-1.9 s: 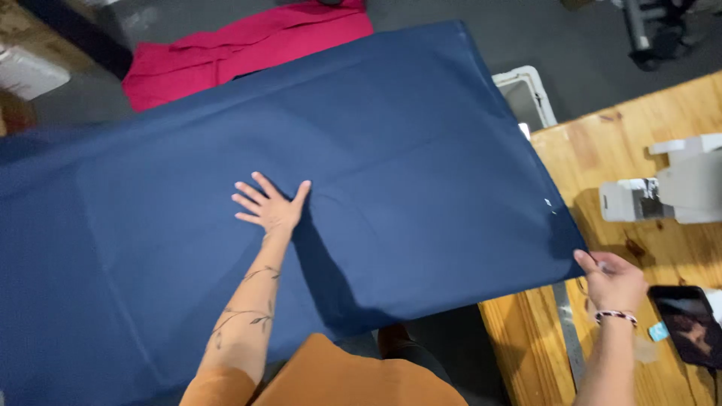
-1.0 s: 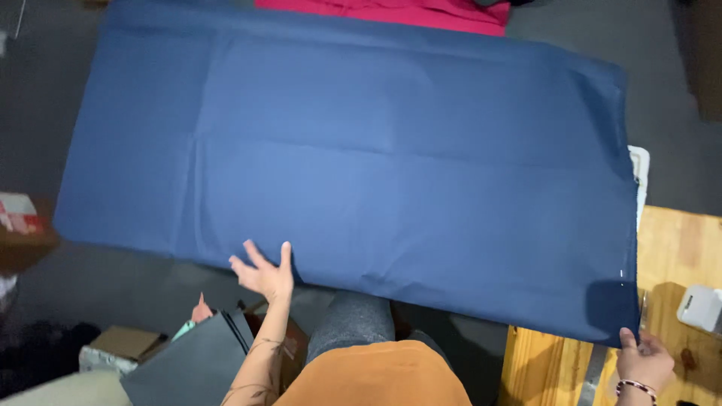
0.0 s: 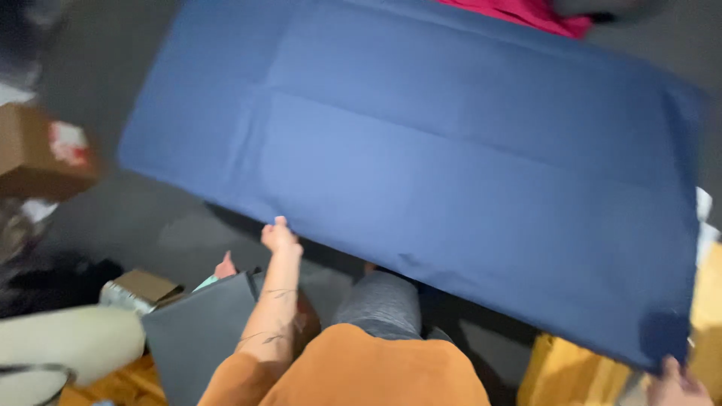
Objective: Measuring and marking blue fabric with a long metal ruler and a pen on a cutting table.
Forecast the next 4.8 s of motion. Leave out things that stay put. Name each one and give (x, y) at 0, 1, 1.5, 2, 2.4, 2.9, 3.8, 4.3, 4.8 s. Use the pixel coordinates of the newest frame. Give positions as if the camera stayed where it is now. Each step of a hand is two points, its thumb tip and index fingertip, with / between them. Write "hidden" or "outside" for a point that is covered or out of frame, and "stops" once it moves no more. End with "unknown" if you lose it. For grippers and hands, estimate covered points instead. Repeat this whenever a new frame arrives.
large blue fabric: (423, 147) (419, 137) (432, 143) (426, 140) (341, 99) (298, 73) (265, 72) (259, 121) (235, 66)
small translucent plastic container: hidden hidden hidden hidden hidden hidden (252, 175) (229, 178) (179, 131)
left hand: (282, 217)/(277, 227) (312, 208)/(303, 209) (345, 219)/(335, 223) (346, 231)/(342, 240) (322, 234)/(318, 249) (255, 87)/(239, 63) (164, 120)/(174, 96) (154, 122)/(171, 102) (132, 146)/(151, 134)
right hand: (669, 354)/(663, 366) outside unknown

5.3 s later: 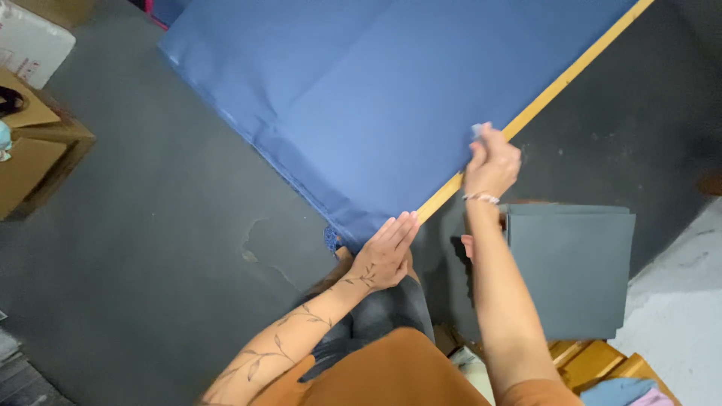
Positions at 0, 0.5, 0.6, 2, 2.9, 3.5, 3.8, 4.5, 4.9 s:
large blue fabric: (384, 85) (386, 81) (390, 78) (372, 99) (368, 110) (363, 102) (366, 105) (365, 91) (374, 75)
small translucent plastic container: (479, 133) (499, 118) (467, 142) (445, 173) (425, 202) (393, 224) (402, 217) (396, 226) (514, 110)
left hand: (403, 262)/(419, 224) (402, 269)/(420, 227) (401, 268)/(421, 227) (394, 234)/(400, 189) (381, 244)/(407, 187) (388, 238)/(379, 234) (393, 239)/(376, 236) (389, 240)/(361, 224) (387, 241)/(359, 221)
right hand: (471, 145)/(476, 136) (496, 130)/(501, 118) (463, 150)/(465, 143) (436, 184)/(442, 171) (421, 213)/(424, 202) (393, 234)/(397, 228) (408, 226)/(409, 222) (407, 234)/(407, 230) (503, 121)/(512, 119)

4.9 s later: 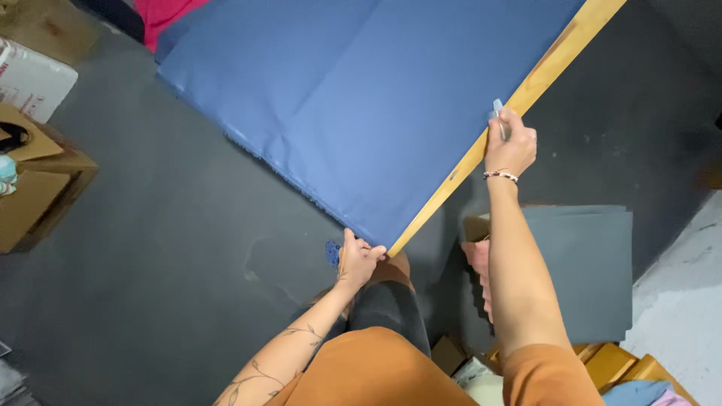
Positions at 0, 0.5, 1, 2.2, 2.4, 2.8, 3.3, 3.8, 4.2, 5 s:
large blue fabric: (361, 90) (370, 59) (379, 61) (423, 34) (438, 12) outside outside outside outside outside
small translucent plastic container: (498, 114) (389, 243) hidden (563, 81) (565, 75) (573, 54) outside outside stops
left hand: (385, 250)/(357, 232) (384, 249)/(359, 231) (377, 250)/(364, 250) (327, 277)/(317, 275) (385, 159)/(370, 170) (592, 6)/outside (558, 45)/outside (540, 60)/outside (551, 57)/(534, 21) (457, 135)/(471, 143)
right hand: (489, 126)/(497, 122) (387, 257)/(392, 254) (453, 149)/(455, 155) (547, 55)/(553, 64) (547, 57)/(553, 66) (558, 59)/(559, 62) outside outside outside outside

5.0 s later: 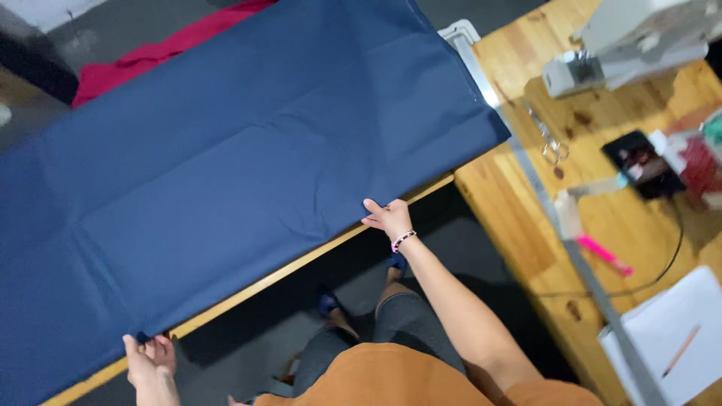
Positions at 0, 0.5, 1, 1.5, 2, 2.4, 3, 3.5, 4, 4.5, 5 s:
large blue fabric: (231, 180) (218, 217) (240, 251) (254, 261) (255, 262) (286, 233) (262, 204) (238, 227) (261, 241) (254, 232) (257, 232)
long metal ruler: (558, 226) (558, 226) (558, 226) (558, 226) (558, 226) (558, 226) (560, 248) (480, 203) (497, 194) (510, 196) (454, 189)
left hand: (122, 337)/(137, 346) (124, 389)/(128, 392) outside outside (357, 352)/(360, 352) (359, 341)/(360, 338) (356, 338)/(358, 339) (359, 337)/(359, 335) (375, 337)/(376, 348) stops
right hand: (362, 200)/(384, 211) (351, 270)/(360, 277) (386, 314)/(402, 323) (406, 314)/(418, 328) (414, 323)/(411, 327) (520, 317)/(514, 314) (589, 297)/(591, 278) (506, 264)/(508, 250) (521, 250)/(523, 234) (536, 257)/(538, 240) (488, 239)/(486, 226)

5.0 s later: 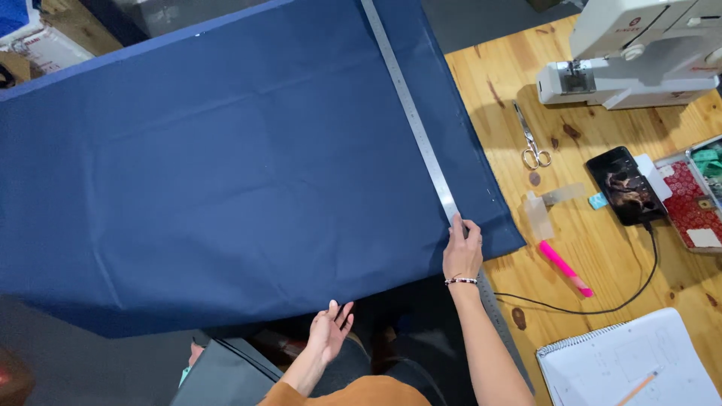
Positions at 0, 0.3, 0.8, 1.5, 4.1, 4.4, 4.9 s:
large blue fabric: (248, 169) (247, 169) (255, 175) (261, 180) (280, 173) stops
long metal ruler: (435, 175) (440, 178) (434, 182) (430, 185) (390, 155) (395, 154) (391, 147)
left hand: (334, 301)/(329, 310) (335, 300)/(330, 310) (333, 299)/(331, 306) (331, 301)/(333, 306) (366, 71)/(354, 39) (367, 70)/(354, 37) (369, 70)/(361, 36)
right hand: (455, 228)/(456, 214) (450, 222)/(455, 207) (445, 210)/(445, 193) (434, 284)/(431, 282) (441, 300)/(443, 300) (443, 290)/(428, 312) (426, 279)/(421, 275)

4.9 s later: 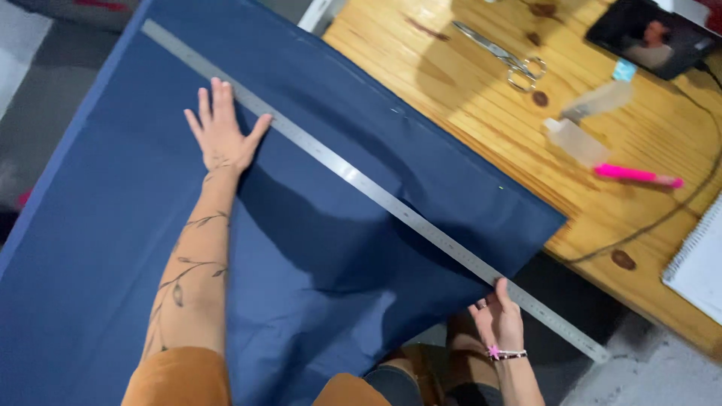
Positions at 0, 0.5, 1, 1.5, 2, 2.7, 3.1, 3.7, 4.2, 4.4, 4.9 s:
long metal ruler: (367, 186) (392, 186) (398, 189) (394, 188) (377, 170) stops
left hand: (270, 118)/(226, 85) (270, 115)/(226, 82) (271, 116)/(228, 82) (271, 118)/(231, 82) (261, 111)/(232, 84) (254, 108)/(246, 108) (253, 108)/(253, 113) (256, 108)/(246, 107) (260, 112)/(225, 81) (269, 112)/(227, 80) (270, 113)/(230, 81)
right hand: (502, 282)/(492, 280) (521, 267)/(531, 293) (518, 269)/(527, 278) (519, 268)/(536, 299) (530, 273)/(532, 279) (530, 276)/(528, 281) (532, 279)/(527, 283) (533, 279)/(529, 285) (527, 279)/(522, 282) stops

